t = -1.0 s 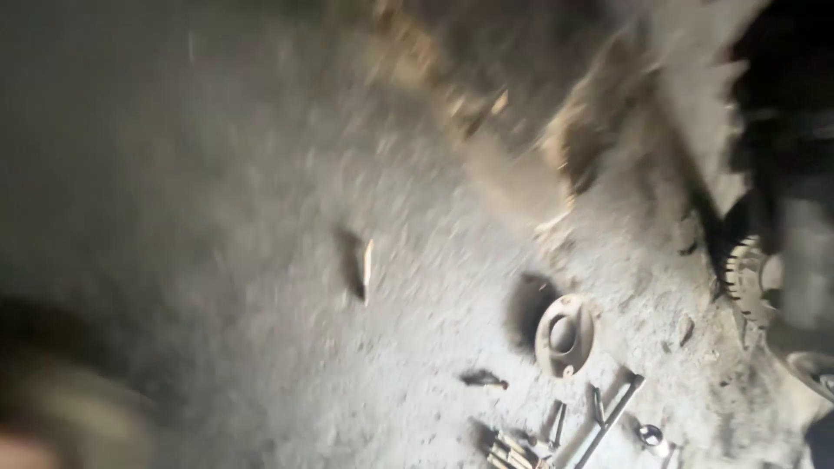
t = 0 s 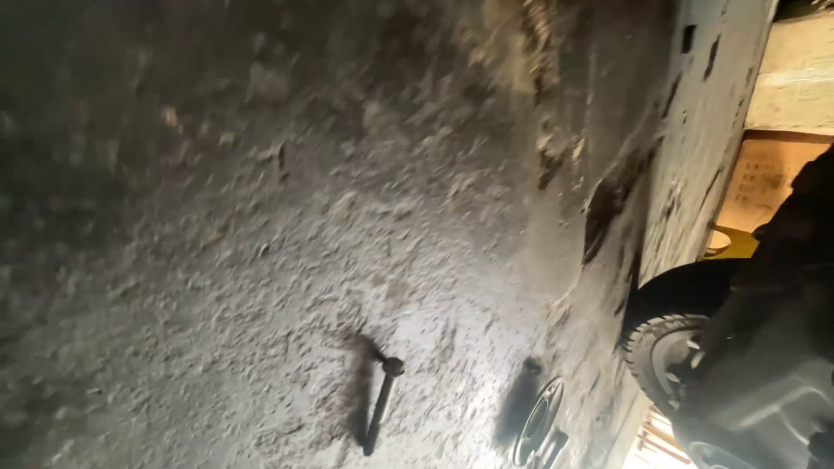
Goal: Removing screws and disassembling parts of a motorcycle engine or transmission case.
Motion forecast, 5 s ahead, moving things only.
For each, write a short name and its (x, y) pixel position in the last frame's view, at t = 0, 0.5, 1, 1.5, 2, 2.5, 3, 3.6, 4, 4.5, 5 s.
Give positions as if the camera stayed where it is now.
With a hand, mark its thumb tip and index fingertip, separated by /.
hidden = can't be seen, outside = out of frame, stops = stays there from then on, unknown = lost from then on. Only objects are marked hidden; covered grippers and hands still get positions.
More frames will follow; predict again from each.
steel T-handle socket wrench: (587, 463) (587, 463) (587, 463) (587, 463) outside outside outside outside outside outside outside

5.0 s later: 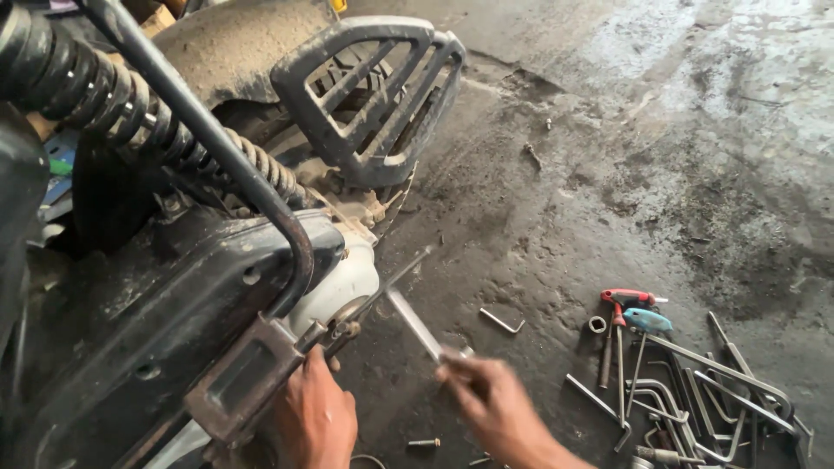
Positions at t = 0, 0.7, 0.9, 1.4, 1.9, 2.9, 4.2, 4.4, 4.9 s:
steel T-handle socket wrench: (420, 331) (429, 198) (438, 226) (426, 227) (425, 246) (407, 193) (329, 341) (329, 316) (335, 309)
left hand: (338, 388)/(328, 363) (339, 392)/(328, 356) (338, 387)/(328, 355) (342, 387)/(325, 346) (342, 391)/(333, 362) (348, 389)/(326, 365) (322, 382)/(313, 362) (320, 378)/(306, 362) (321, 380)/(307, 359)
right hand: (471, 343)/(464, 321) (452, 236)/(443, 230) (468, 238)/(458, 231) (450, 249)/(440, 248) (441, 275)/(435, 270) (453, 218)/(444, 209) (441, 307)/(432, 293) (447, 316)/(441, 298) (440, 308)/(431, 285)

